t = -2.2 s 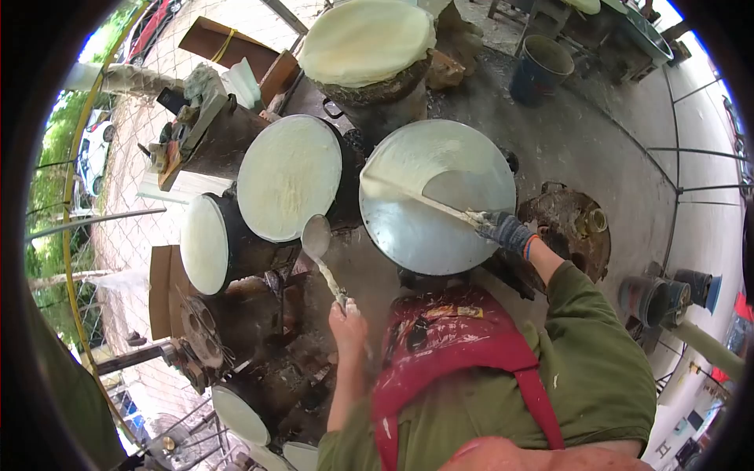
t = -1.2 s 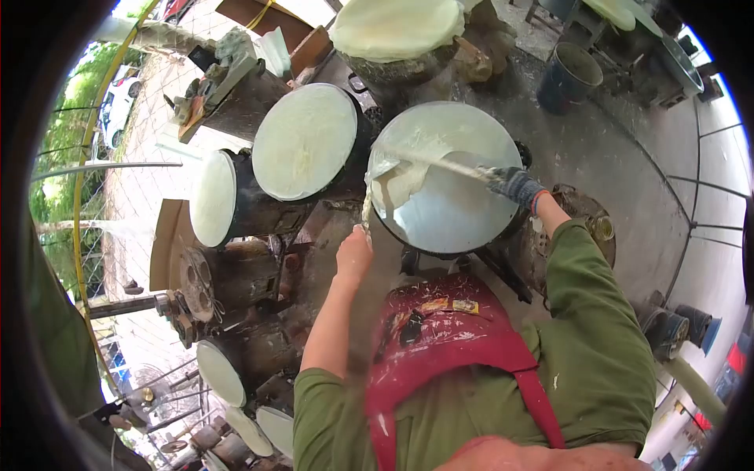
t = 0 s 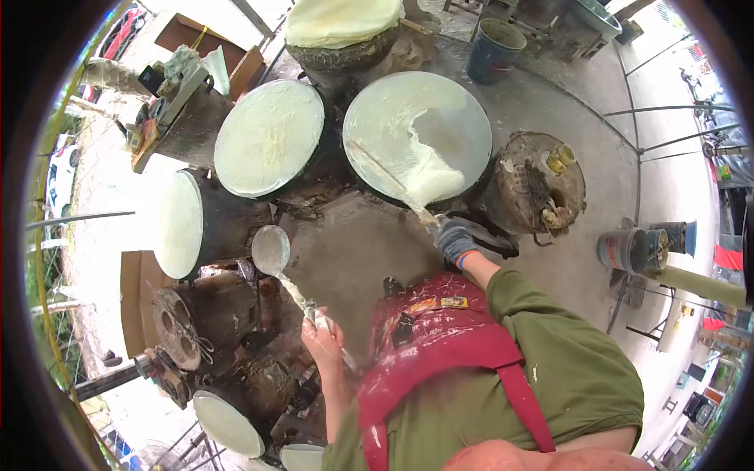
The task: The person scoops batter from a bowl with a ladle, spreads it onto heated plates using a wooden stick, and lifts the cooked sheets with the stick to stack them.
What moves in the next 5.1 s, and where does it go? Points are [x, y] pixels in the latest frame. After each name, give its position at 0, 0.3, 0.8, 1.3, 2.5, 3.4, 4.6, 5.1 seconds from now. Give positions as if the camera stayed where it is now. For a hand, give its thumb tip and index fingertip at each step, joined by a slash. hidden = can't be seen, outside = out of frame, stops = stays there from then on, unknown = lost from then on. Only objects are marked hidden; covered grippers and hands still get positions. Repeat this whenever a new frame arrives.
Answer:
metal ladle: [363, 251] [344, 276] [382, 270] [391, 281] [410, 138] [356, 232] [198, 412] outside
flat wooden stick: [395, 185] [451, 146] [454, 174] [433, 74] [493, 167] [437, 197] [201, 340] [253, 444]
right hand: [434, 220]/[440, 218] [475, 193]/[475, 196] [502, 196]/[498, 188] [464, 107]/[466, 93] [505, 202]/[507, 192] [484, 216]/[482, 205] [220, 319]/[216, 310] [256, 423]/[244, 418]

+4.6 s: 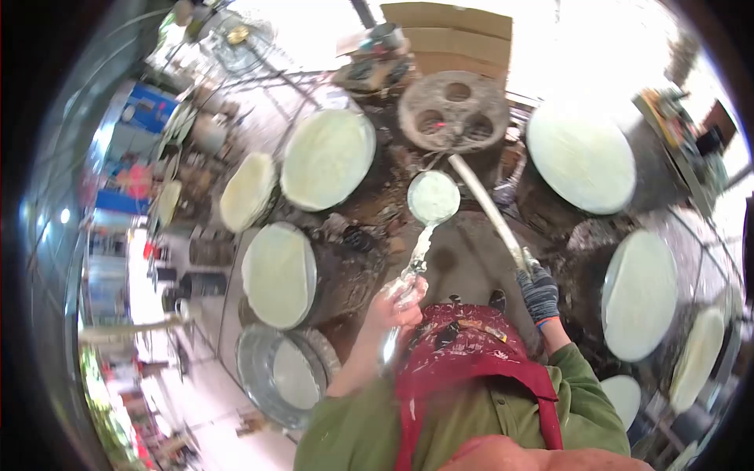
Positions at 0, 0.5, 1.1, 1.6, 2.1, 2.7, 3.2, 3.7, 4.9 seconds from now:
metal ladle: [421, 247] [269, 330] [246, 377] [245, 380] [239, 416] [240, 421] [233, 408] [224, 384] [275, 384]
flat wooden stick: [490, 212] [324, 222] [253, 203] [219, 159] [219, 334] [233, 336] [201, 275] [144, 199] [259, 303]
thin round cooked sheet: [328, 159] [328, 159] [313, 153] [291, 125] [248, 279] [242, 298] [235, 279] [179, 223] [244, 192]
thin round cooked sheet: [279, 274] [279, 274] [279, 274] [279, 274] [279, 274] [277, 262] [275, 252] [203, 206] hidden
left hand: [405, 278]/[423, 285] [275, 351]/[285, 348] [254, 393]/[256, 385] [253, 396]/[252, 386] [246, 427]/[246, 422] [247, 432]/[247, 427] [239, 417]/[241, 412] [230, 396]/[231, 391] [279, 403]/[281, 404]
right hand: [524, 270]/[530, 257] [363, 246]/[365, 223] [283, 193]/[281, 185] [241, 142]/[234, 136] [240, 314]/[238, 312] [247, 326]/[238, 313] [221, 266]/[213, 259] [154, 201]/[152, 197] [264, 305]/[259, 300]

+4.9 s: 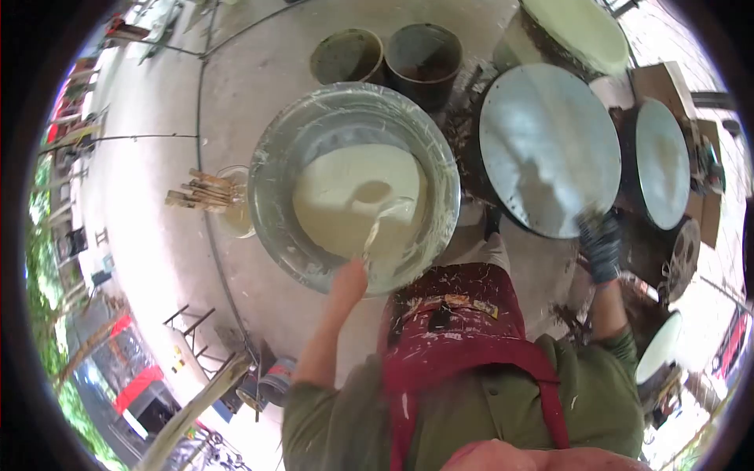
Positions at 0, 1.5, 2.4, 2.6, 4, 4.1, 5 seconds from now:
metal ladle: [373, 233] [255, 394] [709, 266] [724, 221] [660, 165] [674, 176] [659, 203]
flat wooden stick: [568, 188] [491, 325] [666, 258] [696, 233] [695, 185] [684, 169] [681, 172]
left hand: [360, 270]/[358, 270] [251, 398]/[269, 398] [699, 276]/[696, 291] [722, 227]/[716, 237] [660, 198]/[655, 198] [673, 210]/[669, 211] [662, 232]/[655, 236]
right hand: [584, 215]/[585, 200] [492, 387]/[494, 374] [642, 307]/[641, 302] [675, 279]/[674, 274] [690, 216]/[688, 214] [681, 210]/[679, 207] [691, 203]/[685, 200]

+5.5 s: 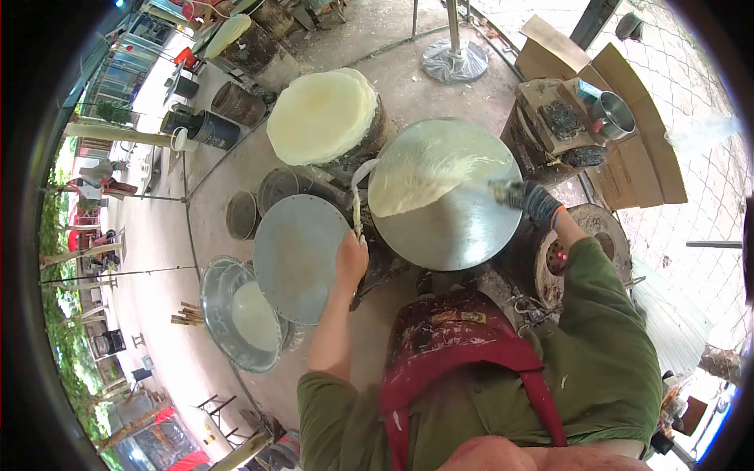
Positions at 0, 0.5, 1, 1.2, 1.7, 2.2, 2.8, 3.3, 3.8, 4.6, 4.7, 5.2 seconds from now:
metal ladle: [357, 214] [390, 277] [288, 276] [287, 287] [317, 310] [349, 309] [343, 317] [439, 203] [430, 244] [294, 268] [293, 260] [222, 277]
flat wooden stick: [459, 185] [461, 241] [406, 223] [445, 223] [468, 219] [457, 250] [492, 190] [498, 237] [479, 238] [396, 231] [346, 241] [298, 252]
left hand: [363, 238]/[357, 241] [382, 310]/[376, 309] [296, 307]/[301, 306] [295, 315]/[299, 316] [331, 338]/[337, 340] [360, 338]/[367, 338] [358, 345]/[363, 347] [439, 220]/[438, 228] [437, 252]/[438, 259] [299, 277]/[308, 282] [299, 268]/[304, 274] [237, 295]/[235, 292]
right hand: [501, 198]/[496, 194] [506, 268]/[499, 258] [396, 259]/[405, 255] [430, 274]/[433, 272] [465, 278]/[471, 272] [488, 291]/[494, 283] [503, 259]/[504, 254] [510, 274]/[505, 278] [475, 291]/[472, 292] [424, 293]/[430, 280] [378, 292]/[387, 280] [317, 292]/[324, 284]

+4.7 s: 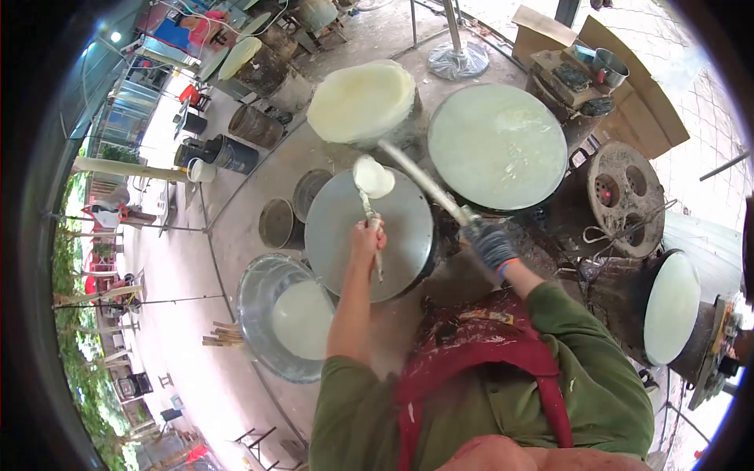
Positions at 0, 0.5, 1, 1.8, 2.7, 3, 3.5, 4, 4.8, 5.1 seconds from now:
metal ladle: [369, 210] [276, 252] [283, 310] [311, 336] [319, 305] [366, 328] [277, 363] [288, 380] [313, 372] [320, 374]
flat wooden stick: [424, 183] [365, 215] [376, 196] [350, 204] [343, 245] [391, 260] [364, 264] [379, 255] [392, 218] [343, 186]
left hand: [377, 217]/[381, 225] [296, 269]/[292, 268] [302, 325]/[304, 324] [330, 351]/[331, 350] [332, 327]/[327, 329] [371, 360]/[369, 359] [294, 381]/[298, 377] [305, 391]/[310, 391] [330, 380]/[336, 380] [337, 382]/[343, 381]
right hand: [466, 229]/[469, 218] [391, 253]/[396, 246] [406, 231]/[414, 228] [381, 206]/[382, 206] [385, 225]/[381, 223] [432, 262]/[426, 256] [381, 301]/[383, 295] [406, 295]/[413, 288] [438, 240]/[447, 235] [379, 202]/[386, 194]

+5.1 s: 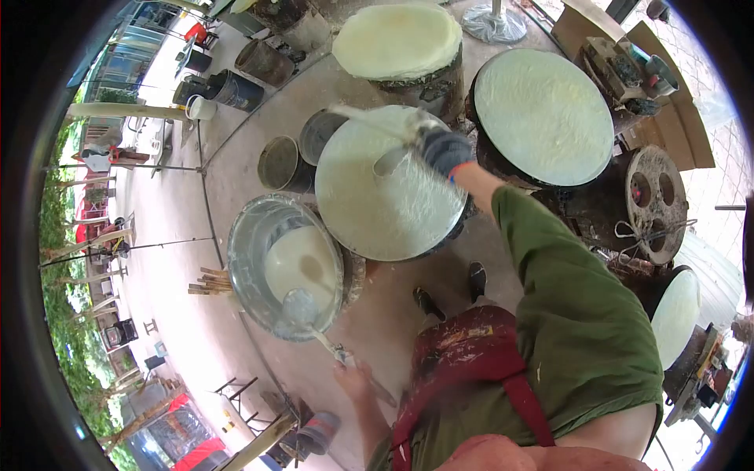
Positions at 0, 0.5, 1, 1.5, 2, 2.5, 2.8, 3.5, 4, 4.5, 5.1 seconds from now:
metal ladle: [325, 343] [329, 327] [334, 218] [344, 238] [280, 286] [287, 296] [304, 270] [283, 377] [186, 383] [267, 371] [528, 469]
flat wooden stick: [377, 122] [454, 177] [428, 197] [412, 223] [401, 232] [315, 310] [304, 309] [294, 399] [273, 433] [410, 413] [548, 451]
left hand: [345, 353]/[351, 352] [351, 340]/[357, 339] [346, 235]/[347, 247] [354, 246]/[353, 246] [279, 312]/[287, 317] [279, 313]/[281, 313] [297, 285]/[299, 284] [282, 381]/[288, 383] [185, 383]/[191, 387] [256, 368]/[263, 379] [516, 466]/outside
right hand: [419, 147]/[427, 140] [487, 215]/[485, 217] [465, 231]/[470, 225] [431, 262]/[431, 261] [423, 275]/[431, 266] [333, 354]/[336, 352] [306, 336]/[307, 339] [309, 432]/[308, 425] [301, 460]/[306, 447] [383, 436]/[394, 429] [507, 459]/[514, 459]

